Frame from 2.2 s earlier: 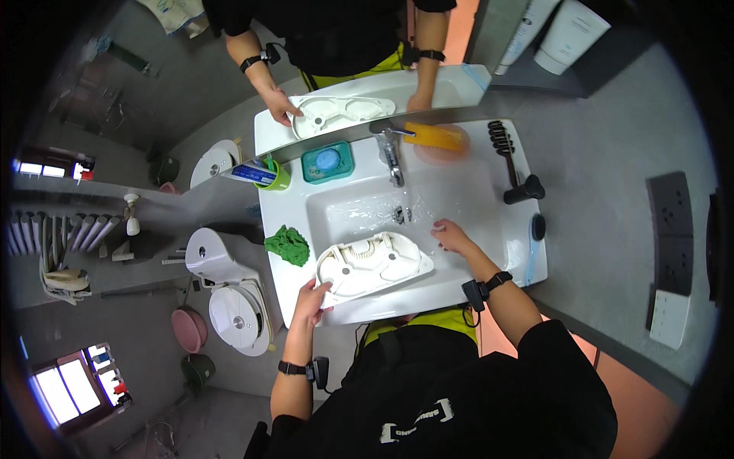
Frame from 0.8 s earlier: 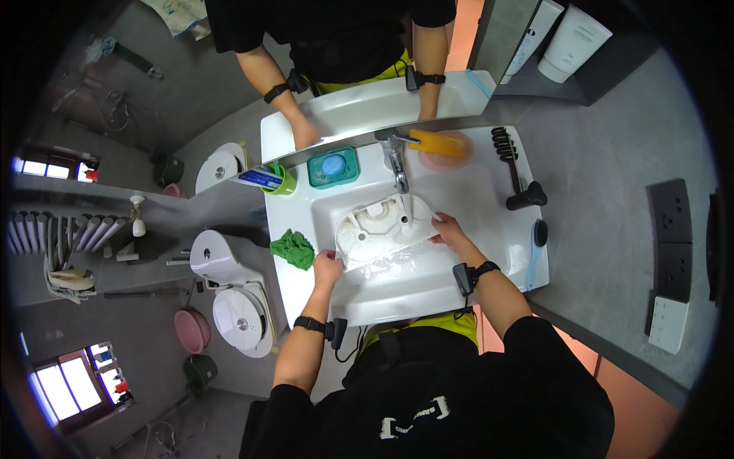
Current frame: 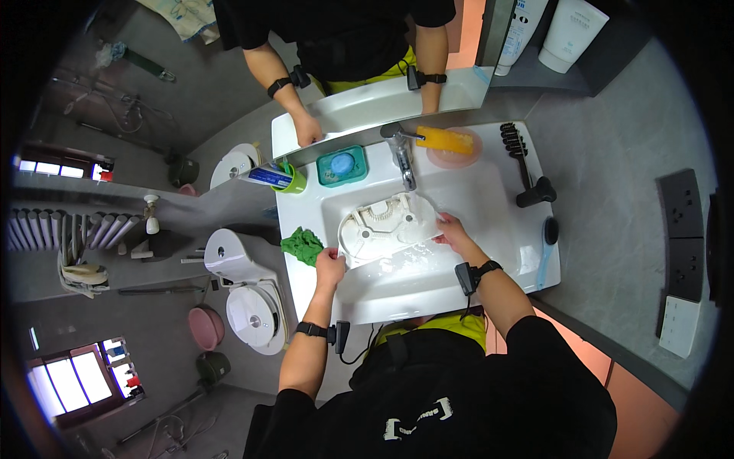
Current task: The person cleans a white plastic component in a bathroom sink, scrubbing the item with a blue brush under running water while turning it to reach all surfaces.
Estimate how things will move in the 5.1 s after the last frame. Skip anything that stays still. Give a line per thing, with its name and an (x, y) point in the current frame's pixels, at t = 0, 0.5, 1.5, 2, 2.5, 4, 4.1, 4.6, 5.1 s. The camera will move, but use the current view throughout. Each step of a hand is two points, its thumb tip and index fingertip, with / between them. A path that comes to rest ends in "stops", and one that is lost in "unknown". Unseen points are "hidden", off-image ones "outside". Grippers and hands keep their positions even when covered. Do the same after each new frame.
white plastic tray: (388, 229) (416, 223) (437, 222) (424, 241) (397, 218) (391, 253) (385, 251) (399, 253) (413, 237)
left hand: (329, 267)/(327, 263) (354, 255)/(352, 251) (376, 249)/(374, 244) (368, 259)/(360, 261) (344, 239)/(340, 241) (330, 280)/(326, 276) (327, 282)/(324, 282) (336, 284)/(336, 284) (353, 244)/(351, 243)
right hand: (423, 228)/(421, 225) (451, 226)/(451, 222) (474, 231)/(474, 227) (461, 244)/(460, 242) (434, 226)/(434, 221) (435, 219)/(427, 184) (418, 191)/(408, 149) (451, 227)/(435, 205) (449, 243)/(444, 234)

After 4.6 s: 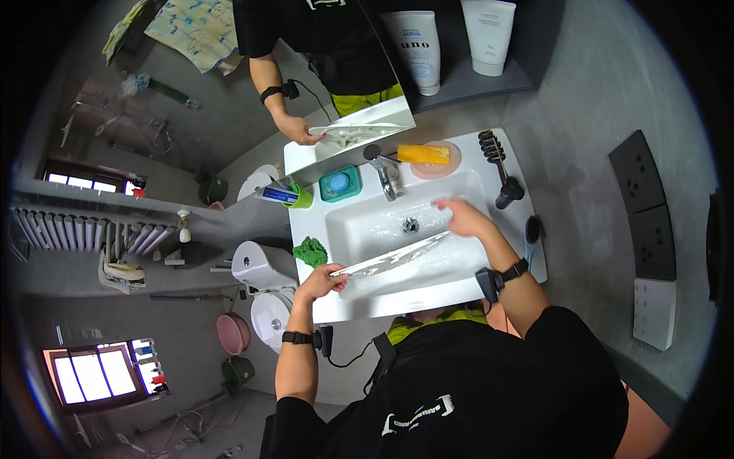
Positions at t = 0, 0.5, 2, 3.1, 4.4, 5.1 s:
white plastic tray: (390, 258) (402, 243) (368, 248) (429, 246) (425, 249) (437, 251)
blue scrub brush: (531, 241) (531, 241) (531, 241) (531, 241) (427, 232) (409, 251)
left hand: (335, 285)/(335, 286) (348, 251)/(348, 251) (364, 283)/(361, 274) (375, 263)/(383, 264) (389, 264)/(387, 264) (393, 270)/(392, 272)
right hand: (436, 232)/(421, 213) (437, 247)/(433, 239) (404, 185)/(406, 180) (460, 253)/(460, 249) (434, 253)/(440, 249) (419, 265)/(426, 263)

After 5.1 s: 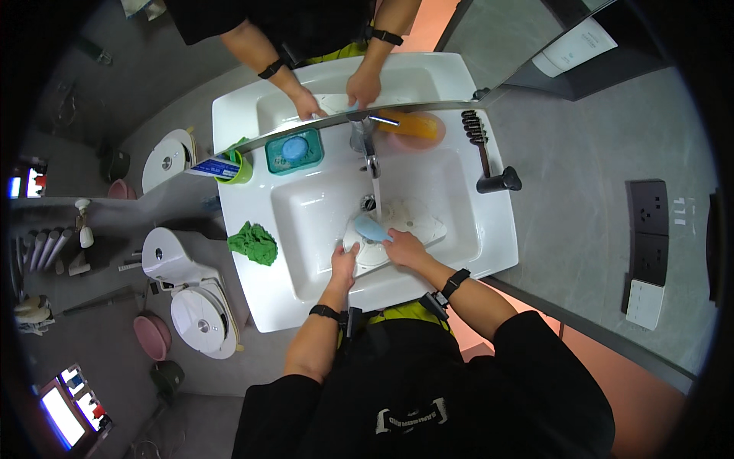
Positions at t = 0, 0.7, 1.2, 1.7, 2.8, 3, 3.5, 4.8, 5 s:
white plastic tray: (395, 229) (394, 216) (400, 207) (397, 225) (409, 230) (405, 226) (385, 242) (372, 213) (372, 213)
blue scrub brush: (380, 234) (427, 206) (402, 228) (379, 217) (395, 215) (388, 216) (402, 233) (403, 219) (398, 236)
left hand: (345, 251)/(341, 252) (349, 231)/(345, 232) (349, 225)/(349, 225) (349, 240)/(345, 239) (361, 242)/(349, 243) (356, 243)/(348, 243) (337, 251)/(337, 253) (326, 235)/(323, 240) (324, 236)/(321, 241)
right hand: (377, 246)/(381, 242) (410, 224)/(416, 220) (394, 238)/(401, 232) (386, 236)/(383, 227) (393, 228)/(389, 221) (389, 229)/(383, 221) (394, 249)/(387, 239) (391, 247)/(386, 232) (388, 261)/(380, 246)

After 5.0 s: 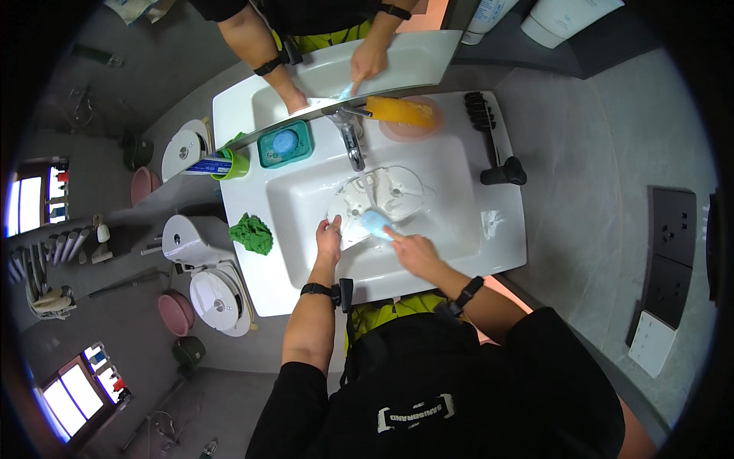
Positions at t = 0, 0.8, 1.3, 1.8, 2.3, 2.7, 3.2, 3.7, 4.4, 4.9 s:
white plastic tray: (376, 202) (369, 206) (368, 208) (367, 210) (371, 206) (375, 204) (388, 220) (388, 225) (400, 233) (402, 236)
blue scrub brush: (385, 231) (399, 223) (388, 236) (389, 237) (404, 219) (390, 239) (375, 217) (387, 200) (403, 198) (405, 210)
left hand: (326, 225)/(324, 230) (317, 225)/(315, 229) (319, 232)/(318, 237) (319, 230)/(319, 234) (324, 230)/(324, 233) (329, 228)/(328, 232) (337, 243)/(336, 245) (342, 243)/(340, 244) (347, 243)/(349, 246) (351, 247)/(351, 250)
right hand: (388, 252)/(381, 237) (405, 237)/(391, 228) (393, 253)/(380, 243) (393, 256)/(381, 242) (407, 241)/(395, 230) (397, 252)/(384, 243) (382, 234)/(371, 224) (389, 213)/(382, 207) (405, 210)/(395, 208) (405, 224)/(394, 219)

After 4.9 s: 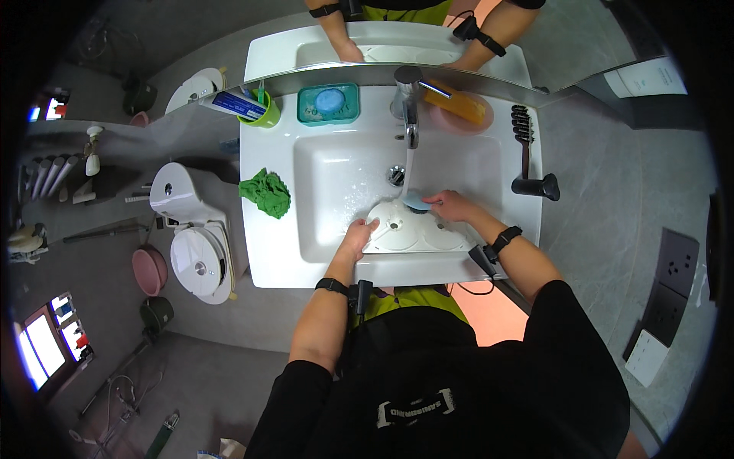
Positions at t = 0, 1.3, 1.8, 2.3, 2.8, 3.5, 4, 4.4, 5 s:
white plastic tray: (417, 228) (410, 232) (410, 233) (406, 234) (405, 231) (415, 219) (385, 214) (373, 228) (382, 228)
blue scrub brush: (425, 203) (430, 201) (427, 203) (411, 205) (412, 210) (392, 211) (409, 203) (400, 207) (401, 208)
left hand: (365, 230)/(361, 233) (354, 231)/(354, 238) (352, 233)/(347, 237) (352, 234)/(350, 240) (352, 230)/(350, 235) (359, 220)/(357, 223) (333, 218)/(331, 224) (323, 233)/(320, 238) (329, 230)/(326, 233)
right hand: (424, 217)/(413, 211) (424, 214)/(416, 207) (423, 216)/(415, 211) (410, 216)/(402, 211) (415, 221)/(406, 215) (397, 226)/(390, 214) (413, 219)/(409, 208) (397, 222)/(392, 214) (402, 222)/(398, 214)

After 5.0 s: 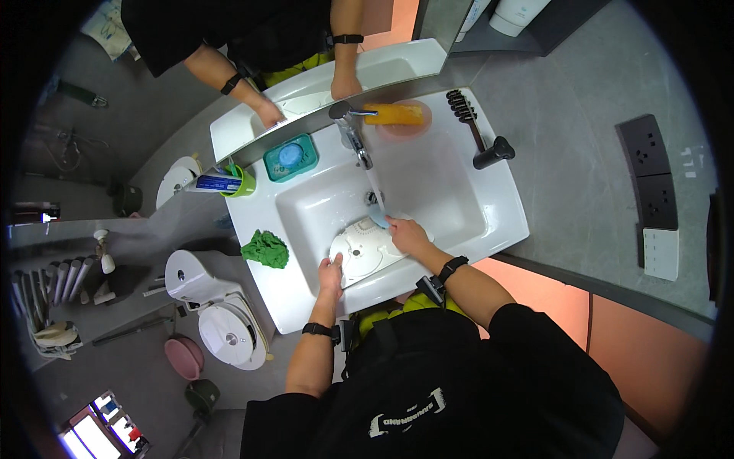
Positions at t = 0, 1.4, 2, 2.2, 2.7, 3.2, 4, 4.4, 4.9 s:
white plastic tray: (374, 246) (425, 221) (414, 219) (415, 217) (394, 229) (395, 231) (410, 222) (413, 223) (408, 218)
blue scrub brush: (384, 223) (387, 210) (403, 196) (383, 205) (392, 202) (390, 213) (407, 196) (399, 209) (403, 216)
left hand: (328, 264)/(327, 268) (362, 230)/(370, 233) (352, 224)/(362, 226) (361, 223)/(362, 229) (343, 241)/(342, 247) (345, 244)/(343, 249) (362, 231)/(361, 239) (364, 229)/(367, 235) (359, 228)/(353, 233)
right hand: (390, 234)/(384, 229) (389, 225)/(383, 219) (393, 215)/(390, 211) (391, 216)/(386, 211) (386, 224)/(380, 217) (390, 229)/(385, 221) (407, 212)/(400, 207) (398, 217)/(390, 216) (403, 229)/(396, 226)

